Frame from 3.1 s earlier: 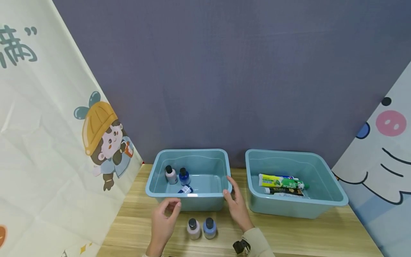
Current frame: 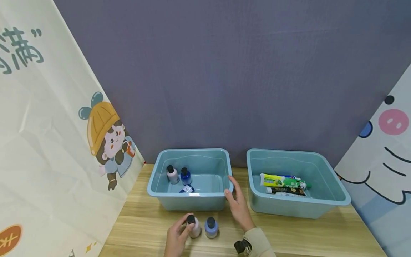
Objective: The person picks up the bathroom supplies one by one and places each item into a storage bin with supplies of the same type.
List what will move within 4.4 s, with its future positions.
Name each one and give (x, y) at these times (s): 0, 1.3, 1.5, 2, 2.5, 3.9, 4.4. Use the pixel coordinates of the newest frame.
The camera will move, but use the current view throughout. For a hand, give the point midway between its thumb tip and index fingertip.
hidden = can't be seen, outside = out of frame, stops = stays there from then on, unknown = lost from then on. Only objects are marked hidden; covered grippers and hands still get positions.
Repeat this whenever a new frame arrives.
pale pink bottle with black cap: (193, 226) (187, 215) (185, 214) (184, 211) (183, 209) (179, 201) (179, 197)
left hand: (194, 221) (187, 211) (186, 210) (184, 207) (182, 205) (176, 194) (175, 190)

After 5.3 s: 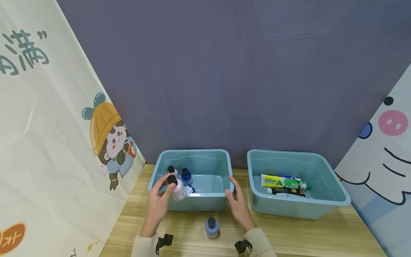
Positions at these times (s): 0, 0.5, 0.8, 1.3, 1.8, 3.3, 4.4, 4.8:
pale pink bottle with black cap: (177, 188) (177, 183) (177, 180) (176, 176) (174, 173) stops
left hand: (175, 181) (176, 176) (176, 173) (176, 170) (173, 167) (173, 165) (170, 167) (169, 168)

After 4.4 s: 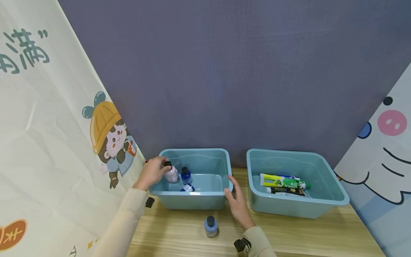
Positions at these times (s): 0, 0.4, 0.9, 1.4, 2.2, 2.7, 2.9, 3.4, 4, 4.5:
pale pink bottle with black cap: (171, 173) (170, 173) (170, 174) (171, 174) (170, 177) (174, 187) stops
left hand: (170, 166) (168, 167) (169, 169) (169, 170) (167, 173) (167, 170) (168, 170) (169, 171) (170, 177) (183, 197)

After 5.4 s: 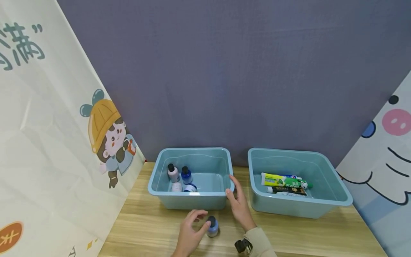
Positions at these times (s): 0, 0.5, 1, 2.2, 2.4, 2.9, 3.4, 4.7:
light blue bottle with black cap: (213, 226) (212, 226) (212, 226) (206, 220) (205, 218) (201, 214) (198, 210) (194, 204)
left hand: (211, 219) (217, 223) (217, 223) (210, 215) (209, 214) (205, 209) (202, 207) (199, 199)

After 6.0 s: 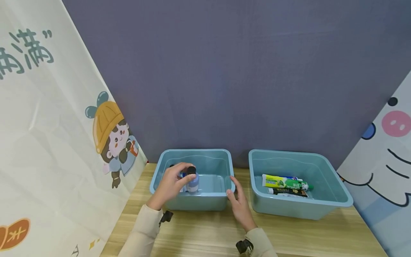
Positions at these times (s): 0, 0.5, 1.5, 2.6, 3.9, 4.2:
light blue bottle with black cap: (193, 180) (194, 173) (196, 168) (196, 167) (199, 180) (199, 180)
left hand: (197, 174) (199, 168) (200, 163) (199, 162) (197, 162) (196, 163)

